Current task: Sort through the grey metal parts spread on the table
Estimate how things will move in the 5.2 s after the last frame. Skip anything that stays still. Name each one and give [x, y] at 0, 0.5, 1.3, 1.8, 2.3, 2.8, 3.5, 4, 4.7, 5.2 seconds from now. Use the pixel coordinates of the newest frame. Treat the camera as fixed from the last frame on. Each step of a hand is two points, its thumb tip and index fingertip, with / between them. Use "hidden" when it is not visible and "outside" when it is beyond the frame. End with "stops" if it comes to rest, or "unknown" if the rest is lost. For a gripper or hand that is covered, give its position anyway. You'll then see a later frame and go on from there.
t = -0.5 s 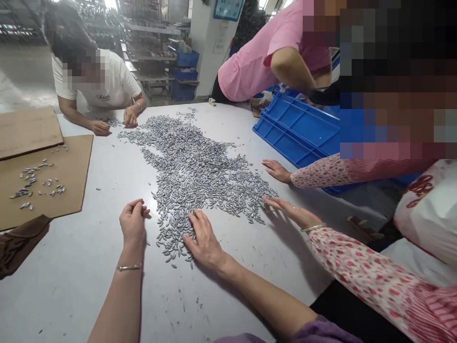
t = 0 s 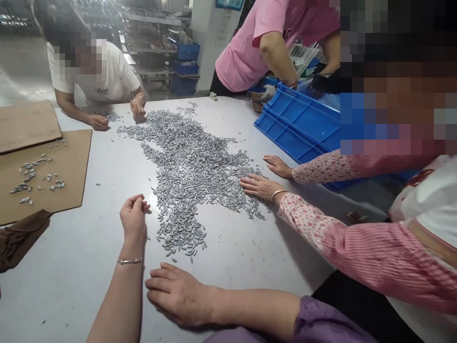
handful of grey metal parts: hidden hidden hidden hidden hidden hidden [183, 183] [174, 190] [175, 188] [169, 194]
left hand: [143, 198]/[142, 197] [144, 199]/[142, 198] [164, 223]/[158, 219] [189, 218]/[188, 217] [166, 201]/[168, 195] [154, 198]/[155, 195] [146, 196]/[146, 194] [157, 191]/[158, 185] [151, 192]/[156, 183] [151, 194]/[154, 185]

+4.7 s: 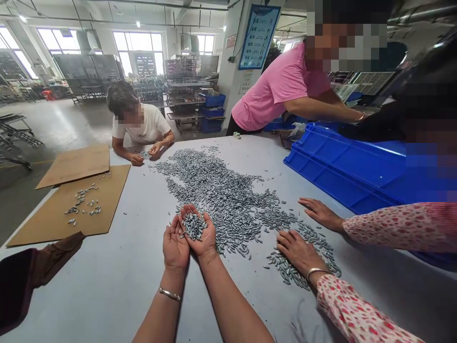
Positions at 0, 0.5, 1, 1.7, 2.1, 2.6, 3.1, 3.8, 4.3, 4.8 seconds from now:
handful of grey metal parts: [193, 226] [188, 231] [188, 231] [180, 238] [181, 238] [178, 237] [164, 233] [166, 231] [167, 231] [171, 233]
left hand: [170, 226]/[176, 218] [170, 228]/[174, 219] [170, 229]/[175, 220] [172, 227]/[175, 221] [175, 228]/[177, 221] [171, 228]/[172, 220] [157, 225]/[158, 214] [139, 226]/[159, 213] [139, 226]/[160, 213] [144, 226]/[164, 213]

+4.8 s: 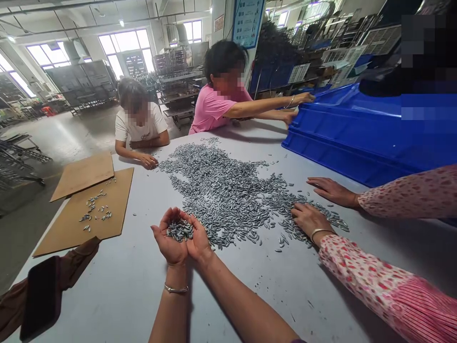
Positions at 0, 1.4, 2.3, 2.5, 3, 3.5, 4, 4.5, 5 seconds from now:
handful of grey metal parts: [179, 230] [192, 224] [191, 224] [192, 225] [190, 226] [188, 228] [186, 233] [185, 231] [176, 230]
left hand: [151, 225]/[169, 211] [173, 225]/[180, 215] [174, 226]/[179, 216] [174, 226]/[179, 215] [176, 226]/[180, 216] [176, 226]/[180, 218] [179, 226]/[182, 219] [176, 226]/[178, 218] [166, 224]/[168, 214]
right hand: [188, 215]/[181, 212] [197, 210]/[191, 204] [206, 207]/[194, 202] [207, 207]/[194, 202] [206, 207]/[193, 203] [204, 207]/[191, 203] [193, 215]/[185, 206] [208, 210]/[198, 202] [195, 213]/[186, 212]

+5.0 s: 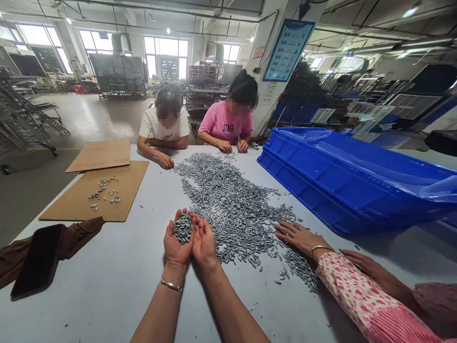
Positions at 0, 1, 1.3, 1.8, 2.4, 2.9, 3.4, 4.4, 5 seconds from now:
handful of grey metal parts: [183, 229] [189, 231] [192, 233] [194, 231] [200, 228] stops
left hand: [175, 221]/[178, 211] [172, 215]/[186, 206] [181, 217]/[190, 206] [165, 217]/[176, 208] [178, 220]/[188, 214] [180, 222]/[188, 215] [182, 224]/[187, 214] [182, 225]/[188, 217] [183, 225]/[189, 217]
right hand: [204, 219]/[195, 215] [195, 220]/[189, 215] [194, 220]/[189, 216] [197, 220]/[193, 214] [205, 217]/[201, 210] [205, 215]/[201, 208] [212, 214]/[203, 207] [214, 214]/[201, 209] [215, 215]/[203, 208]

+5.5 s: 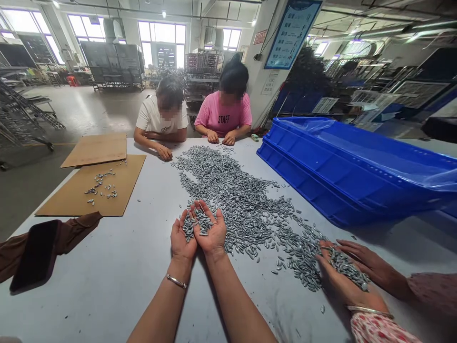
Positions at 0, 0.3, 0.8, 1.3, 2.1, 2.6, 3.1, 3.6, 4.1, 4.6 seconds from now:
handful of grey metal parts: [196, 223] [196, 224] [186, 227] [184, 224] [191, 226] [189, 224] [189, 228] [185, 227] [183, 227] [182, 223]
left hand: [180, 219]/[186, 211] [180, 219]/[185, 211] [179, 218]/[183, 211] [176, 217]/[181, 210] [192, 215]/[190, 215] [191, 214]/[190, 215] [190, 220]/[190, 220] [189, 227]/[191, 224] [189, 218]/[188, 219] [185, 214]/[183, 214]
right hand: [217, 208]/[203, 203] [217, 208]/[206, 203] [203, 212]/[204, 204] [188, 223]/[187, 220] [196, 216]/[191, 215] [194, 214]/[191, 214] [192, 221]/[189, 221] [191, 225]/[192, 229] [193, 219]/[192, 223] [190, 217]/[188, 218]

